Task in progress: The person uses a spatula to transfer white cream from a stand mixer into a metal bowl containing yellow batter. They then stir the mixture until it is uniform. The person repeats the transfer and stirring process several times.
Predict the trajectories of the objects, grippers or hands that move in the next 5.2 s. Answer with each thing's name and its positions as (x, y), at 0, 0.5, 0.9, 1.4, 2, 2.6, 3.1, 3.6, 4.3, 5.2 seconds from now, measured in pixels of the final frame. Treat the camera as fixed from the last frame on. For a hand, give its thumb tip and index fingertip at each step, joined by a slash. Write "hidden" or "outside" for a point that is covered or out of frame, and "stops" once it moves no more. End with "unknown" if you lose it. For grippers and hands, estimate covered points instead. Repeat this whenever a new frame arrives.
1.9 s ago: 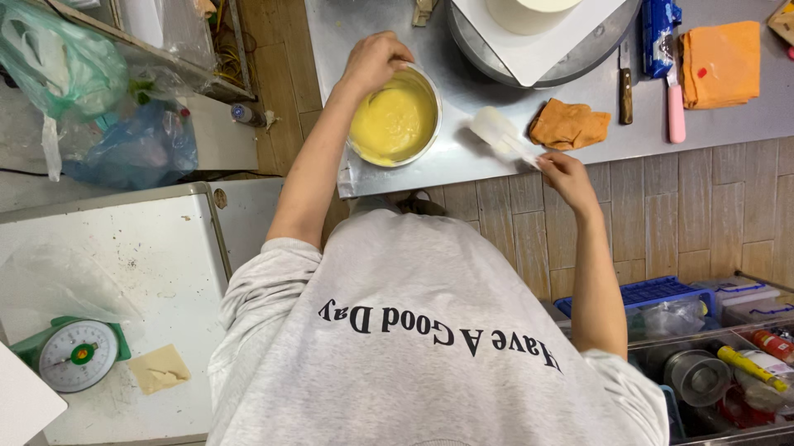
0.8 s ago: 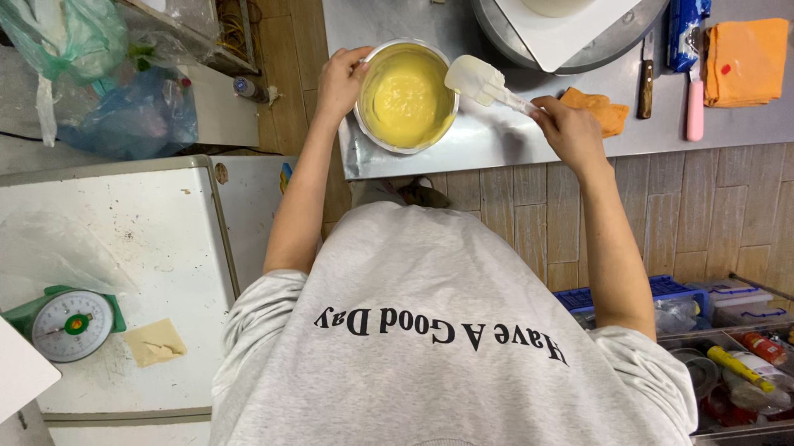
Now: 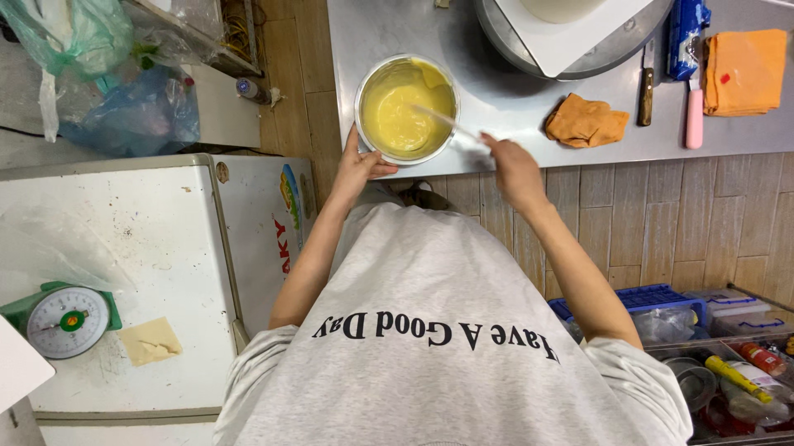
metal bowl of yellow batter: (407, 110) (416, 95) (423, 92) (423, 91) (408, 87) (418, 86) (414, 84) (408, 82) (404, 71) (419, 82)
white spatula: (449, 123) (447, 54) (463, 61) (439, 135) (456, 87) (471, 110) (442, 118) (449, 41) (429, 90) (453, 91)
left hand: (377, 150)/(355, 120) (379, 88)/(368, 63) (395, 63)/(391, 44) (390, 68)/(386, 51) (361, 80)/(355, 63) (378, 66)/(374, 48) (363, 78)/(361, 63) (367, 107)/(360, 91) (378, 119)/(360, 96) (377, 110)/(363, 83)
right hand: (500, 156)/(485, 132) (511, 61)/(484, 33) (512, 66)/(513, 57) (471, 140)/(469, 152) (518, 114)/(497, 92) (515, 116)/(514, 113) (491, 162)/(474, 130) (478, 95)/(478, 66) (472, 140)/(461, 109) (510, 137)/(486, 110)

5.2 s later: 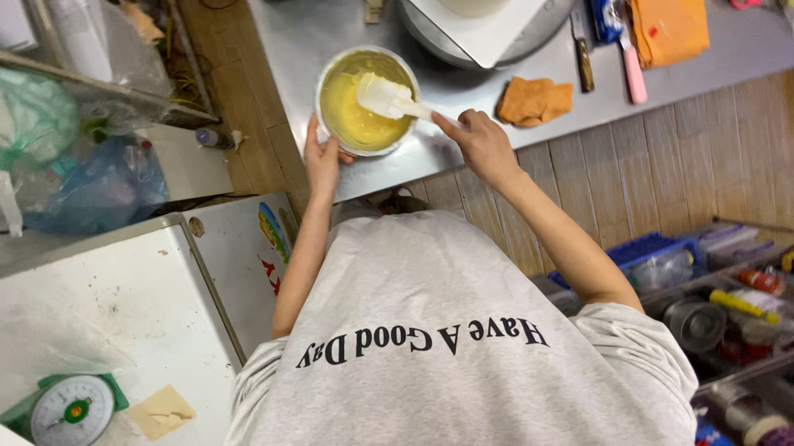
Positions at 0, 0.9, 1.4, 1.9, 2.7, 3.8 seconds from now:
metal bowl of yellow batter: (367, 102) (373, 110) (338, 94) stops
white spatula: (399, 104) (440, 136) outside outside outside (557, 61)
left hand: (335, 135)/(317, 113) (337, 140)/(323, 118) (323, 142)/(315, 123) (279, 144)/(280, 132) (286, 151)/(291, 142) (388, 51)/(370, 32)
right hand: (463, 135)/(434, 115) (476, 148)/(472, 146) (527, 13)/(520, 1) outside outside (543, 98)/(498, 105)

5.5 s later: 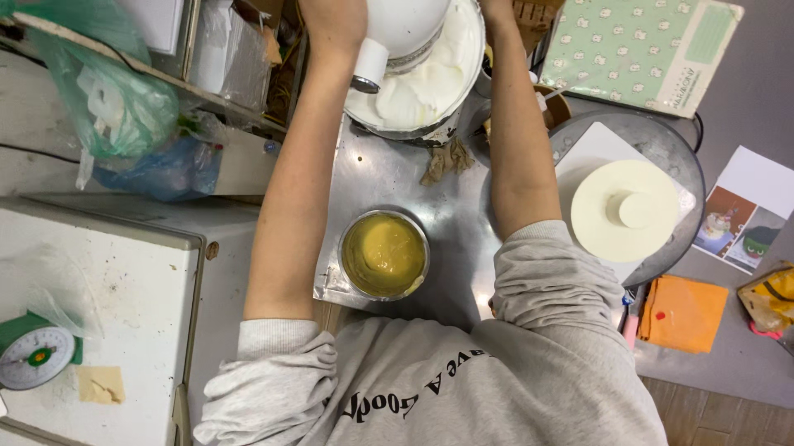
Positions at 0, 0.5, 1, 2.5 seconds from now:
left hand: outside/(345, 12) outside/(354, 21) (391, 108)/(398, 133) (318, 266)/(304, 256)

